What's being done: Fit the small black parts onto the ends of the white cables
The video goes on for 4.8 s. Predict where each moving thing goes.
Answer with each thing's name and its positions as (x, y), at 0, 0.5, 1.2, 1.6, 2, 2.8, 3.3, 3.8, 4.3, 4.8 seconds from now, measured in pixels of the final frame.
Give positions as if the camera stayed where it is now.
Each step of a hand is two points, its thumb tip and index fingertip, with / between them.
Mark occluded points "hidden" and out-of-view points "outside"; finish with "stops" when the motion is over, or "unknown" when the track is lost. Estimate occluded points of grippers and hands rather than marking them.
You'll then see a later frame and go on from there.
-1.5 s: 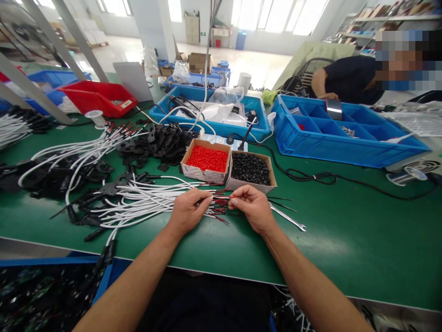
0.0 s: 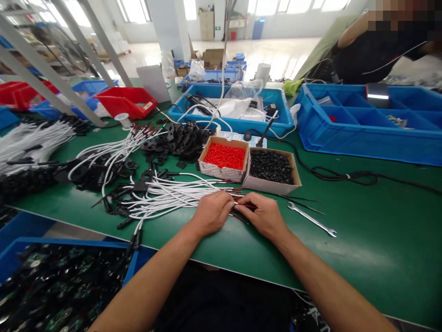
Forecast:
white cable with black connector: (234, 204) (235, 204) (233, 200) (233, 205) (211, 191) (102, 140) hidden hidden hidden hidden
white cable with black connector: hidden hidden hidden hidden hidden hidden hidden hidden (221, 189) (208, 184)
flat black plastic bracket: hidden hidden hidden hidden hidden hidden (160, 133) (234, 207) (266, 186) (282, 174)
left hand: (233, 202)/(232, 206) (234, 203)/(233, 207) (232, 200)/(231, 204) (232, 202)/(230, 207) (207, 196)/(210, 192) (129, 133)/(122, 122) (166, 134)/(168, 136) (224, 204)/(233, 202) (222, 192)/(221, 191) (202, 187)/(206, 185)
right hand: (238, 206)/(240, 206) (239, 206)/(238, 206) (237, 203)/(236, 202) (235, 205)/(234, 205) (253, 196)/(253, 192) (246, 195)/(243, 186) (246, 197)/(240, 192) (240, 210)/(240, 208) (273, 188)/(271, 187) (292, 181)/(287, 176)

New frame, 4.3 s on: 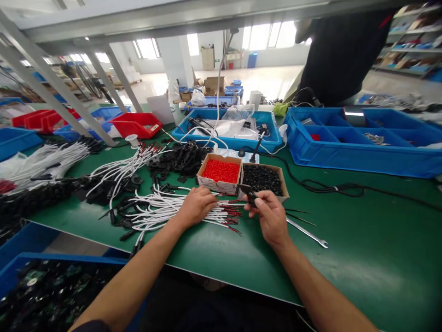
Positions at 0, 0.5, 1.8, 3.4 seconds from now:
white cable with black connector: (215, 201) (203, 196) (220, 206) (215, 207)
flat black plastic bracket: (252, 197) (265, 186) (229, 213) hidden
left hand: (216, 203)/(216, 203) (198, 199)/(201, 197) (228, 215)/(231, 195) (218, 214)/(226, 207)
right hand: (257, 199)/(257, 198) (272, 193)/(269, 188) (227, 217)/(225, 208) (255, 184)/(257, 185)

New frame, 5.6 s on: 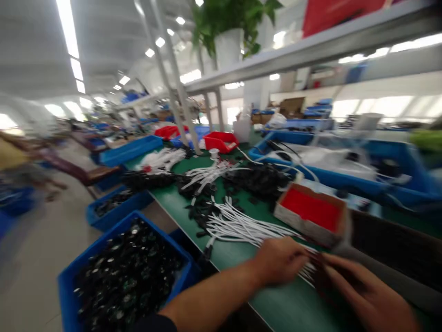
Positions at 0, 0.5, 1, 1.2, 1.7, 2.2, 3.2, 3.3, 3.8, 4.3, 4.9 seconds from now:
white cable with black connector: (304, 251) (304, 253) (310, 262) (308, 257) (310, 263) (298, 258) (293, 245) (296, 249) (302, 252) (300, 255) (307, 263)
small red ring: hidden hidden hidden hidden hidden hidden (343, 261) (348, 269) (340, 269) (337, 271) hidden
left hand: (309, 263)/(309, 262) (306, 260)/(306, 264) (310, 268)/(315, 269) (300, 260)/(313, 259) (308, 271)/(320, 270) (315, 276)/(319, 277) (299, 254)/(302, 255) (301, 255)/(303, 256) (307, 261)/(307, 262) (306, 262)/(307, 264) (311, 269)/(310, 271)

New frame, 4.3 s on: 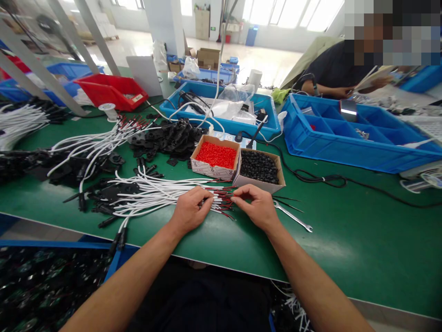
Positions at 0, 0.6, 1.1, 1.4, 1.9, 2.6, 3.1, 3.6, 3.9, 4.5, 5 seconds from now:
white cable with black connector: (209, 196) (214, 199) (215, 199) (215, 199) (214, 198) (215, 198) (216, 198) (215, 199) (198, 192) (71, 118) hidden
left hand: (212, 199)/(213, 200) (216, 202)/(216, 204) (215, 200)/(213, 204) (215, 201)/(214, 205) (215, 200)/(213, 203) (214, 199)/(213, 203) (215, 200)/(213, 205) (215, 201)/(214, 204) (197, 197)/(199, 190) (82, 121)/(79, 119) (146, 153)/(143, 152)
right hand: (233, 198)/(234, 196) (223, 204)/(218, 201) (223, 203)/(222, 204) (221, 203)/(219, 204) (220, 201)/(221, 201) (221, 200)/(219, 199) (223, 202)/(221, 205) (220, 202)/(217, 203) (232, 194)/(230, 192) (234, 192)/(234, 179) (233, 194)/(231, 184)

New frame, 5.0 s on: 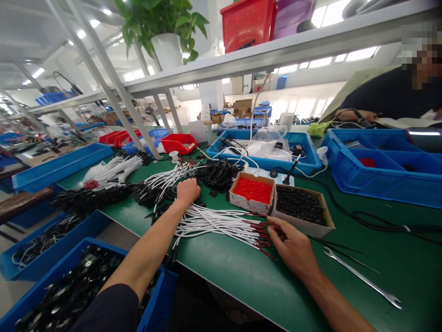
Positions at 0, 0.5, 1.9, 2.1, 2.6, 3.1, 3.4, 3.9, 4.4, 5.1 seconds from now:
white cable with black connector: hidden hidden hidden (254, 218) (257, 221) (252, 226) (242, 218) (237, 218) (233, 219) (233, 218)
flat black plastic bracket: (195, 187) (261, 228) (304, 220) (282, 215) (277, 218) (261, 227) (226, 204) (209, 206) stops
left hand: (196, 186)/(193, 185) (249, 229)/(249, 230) unknown
right hand: (269, 228)/(266, 218) (261, 234)/(266, 232) (297, 218)/(289, 214) (290, 216)/(282, 212) (279, 222)/(275, 215) (266, 232)/(261, 228) (270, 225)/(266, 221) (288, 208)/(286, 203) (286, 207)/(285, 207) (270, 230)/(270, 225)

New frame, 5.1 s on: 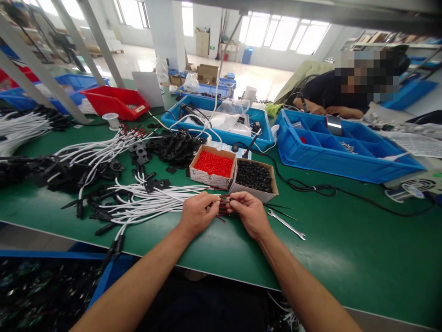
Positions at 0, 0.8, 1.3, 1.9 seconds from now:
left hand: (215, 202)/(219, 201) (216, 204)/(219, 205) (220, 205)/(219, 198) (224, 210)/(227, 204)
right hand: (231, 203)/(230, 198) (227, 206)/(228, 202) (228, 207)/(226, 205) (227, 208)/(228, 207)

